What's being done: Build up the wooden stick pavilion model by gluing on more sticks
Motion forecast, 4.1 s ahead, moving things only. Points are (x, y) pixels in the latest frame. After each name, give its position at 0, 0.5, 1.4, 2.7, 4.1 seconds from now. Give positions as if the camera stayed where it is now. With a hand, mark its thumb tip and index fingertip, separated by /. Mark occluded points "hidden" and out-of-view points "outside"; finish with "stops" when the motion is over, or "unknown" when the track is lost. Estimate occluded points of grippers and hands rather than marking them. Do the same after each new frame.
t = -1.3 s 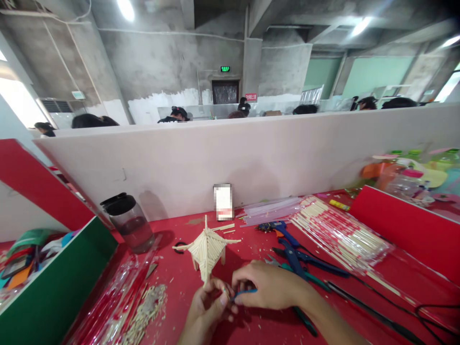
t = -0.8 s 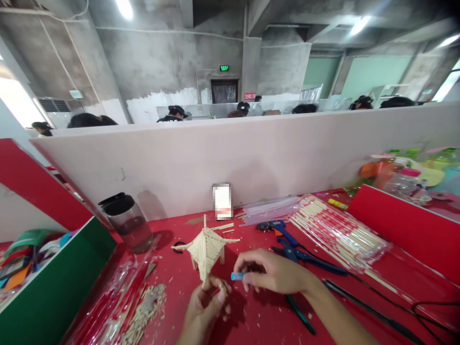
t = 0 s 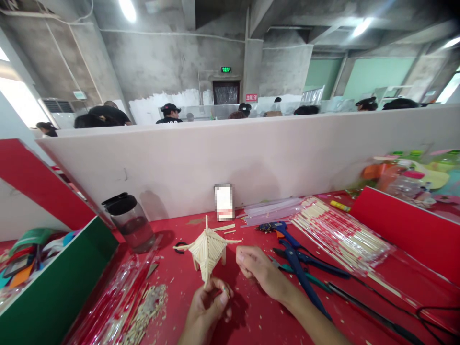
light blue pen: (253, 269) (254, 268) hidden hidden (251, 287)
dark blue cutting shears: (296, 265) (296, 265) (296, 265) (296, 265) (306, 278)
left hand: (229, 292)/(227, 293) (228, 292)/(226, 293) (228, 293)/(227, 295) (227, 290)/(225, 287) (234, 300)/(235, 287)
right hand: (236, 254)/(249, 272) (240, 249)/(250, 268) (241, 246)/(246, 267) (234, 291)/(226, 290) (295, 265)/(298, 251)

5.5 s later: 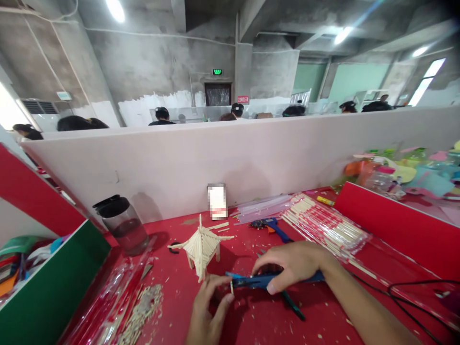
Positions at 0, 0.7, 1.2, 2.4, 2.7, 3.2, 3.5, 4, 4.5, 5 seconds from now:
dark blue cutting shears: (264, 282) (263, 284) (261, 286) (260, 285) (260, 285) (257, 280) (254, 278) (253, 278) (250, 278) (245, 281)
short wooden stick piece: (232, 288) (235, 291) (236, 295) (237, 297) (236, 297) (235, 295) (232, 290) (231, 289) (231, 290) hidden
left hand: (231, 293)/(233, 283) (234, 296)/(235, 285) (238, 300)/(237, 291) (238, 300)/(237, 291) (238, 301)/(236, 290) (236, 297)/(233, 287) (231, 292)/(229, 285) stops
right hand: (272, 294)/(255, 281) (273, 304)/(255, 283) (273, 304)/(256, 286) (272, 302)/(255, 284) (272, 301)/(255, 283) (266, 293)/(248, 278) (260, 288)/(247, 278) (260, 284)/(251, 279) (249, 288)/(258, 279) (245, 273)/(259, 271)

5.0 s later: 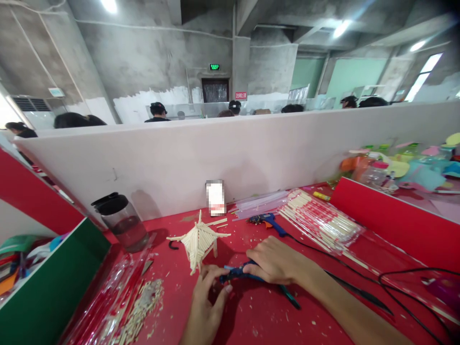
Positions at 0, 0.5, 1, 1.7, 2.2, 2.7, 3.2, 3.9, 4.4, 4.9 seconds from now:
dark blue cutting shears: (243, 273) (246, 280) (247, 282) (243, 281) (243, 282) (240, 282) (241, 280) (243, 280) (245, 278) (240, 269)
left hand: (229, 284)/(229, 276) (226, 290)/(234, 278) (221, 291)/(232, 278) (215, 289)/(229, 277) (217, 287)/(228, 281) (220, 288)/(230, 279) (224, 291)/(232, 277) (223, 291)/(235, 275) (218, 301)/(233, 273) (220, 289)/(231, 269)
right hand: (243, 266)/(256, 264) (247, 268)/(258, 269) (247, 266)/(258, 270) (245, 266)/(256, 270) (245, 266)/(257, 271) (242, 268)/(256, 269) (242, 267)/(255, 266) (242, 266)/(254, 264) (243, 264)/(254, 263) (238, 256)/(253, 257)

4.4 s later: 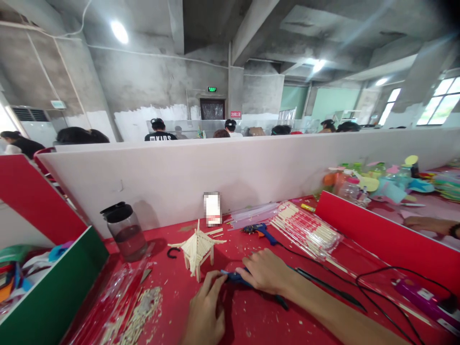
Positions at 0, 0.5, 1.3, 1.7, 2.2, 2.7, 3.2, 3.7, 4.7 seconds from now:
dark blue cutting shears: (240, 279) (234, 267) (232, 259) (230, 258) (240, 240) (239, 242) (239, 237) stops
left hand: (215, 305)/(229, 278) (217, 294)/(227, 275) (217, 283)/(221, 286) (218, 284)/(221, 289) (222, 284)/(225, 291) (223, 289)/(227, 294) (219, 284)/(223, 288) (215, 281)/(219, 285) (213, 280)/(214, 283)
right hand: (238, 269)/(248, 269) (234, 261)/(247, 263) (229, 270)/(238, 263) (229, 269)/(238, 263) (239, 247)/(246, 243) (239, 248)/(244, 243) (229, 263)/(226, 263) (221, 280)/(217, 282) (213, 276)/(217, 282)

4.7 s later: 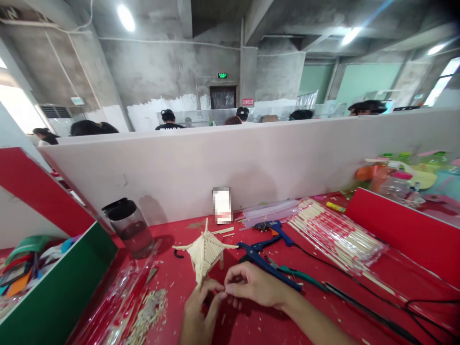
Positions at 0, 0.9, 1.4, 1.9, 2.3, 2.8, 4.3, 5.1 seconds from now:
short wooden stick piece: (225, 291) (210, 272) (210, 274) hidden hidden hidden hidden hidden
left hand: (221, 291)/(224, 293) (197, 291)/(202, 273) (198, 291)/(203, 273) (198, 291)/(202, 273) (197, 290)/(201, 272) (196, 292)/(201, 272) (196, 295)/(204, 274) (195, 296)/(206, 275)
right hand: (222, 290)/(227, 294) (207, 273)/(206, 281) (205, 274)/(207, 285) (208, 274)/(206, 286) (205, 275)/(206, 288) (207, 275)/(208, 288) (205, 276)/(208, 288) (209, 277)/(210, 288)

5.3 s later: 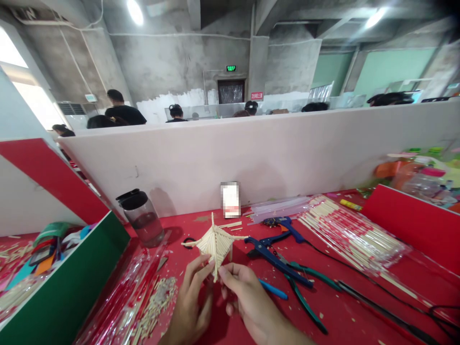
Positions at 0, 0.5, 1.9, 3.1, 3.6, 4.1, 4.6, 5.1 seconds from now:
short wooden stick piece: hidden hidden hidden (232, 311) (233, 305) (234, 299) (235, 294) (235, 290)
left hand: (204, 285)/(215, 266) (204, 285)/(214, 266) (204, 284)/(213, 266) (203, 277)/(206, 281) (230, 312)/(236, 313) (232, 298)/(237, 303) (232, 287)/(232, 294) (231, 288)/(233, 292)
right hand: (218, 266)/(218, 278) (219, 266)/(218, 279) (219, 268)/(219, 278) (242, 335)/(239, 334) (248, 312)/(245, 314) (251, 296)/(246, 299) (238, 305)/(236, 308) (238, 302)/(237, 309)

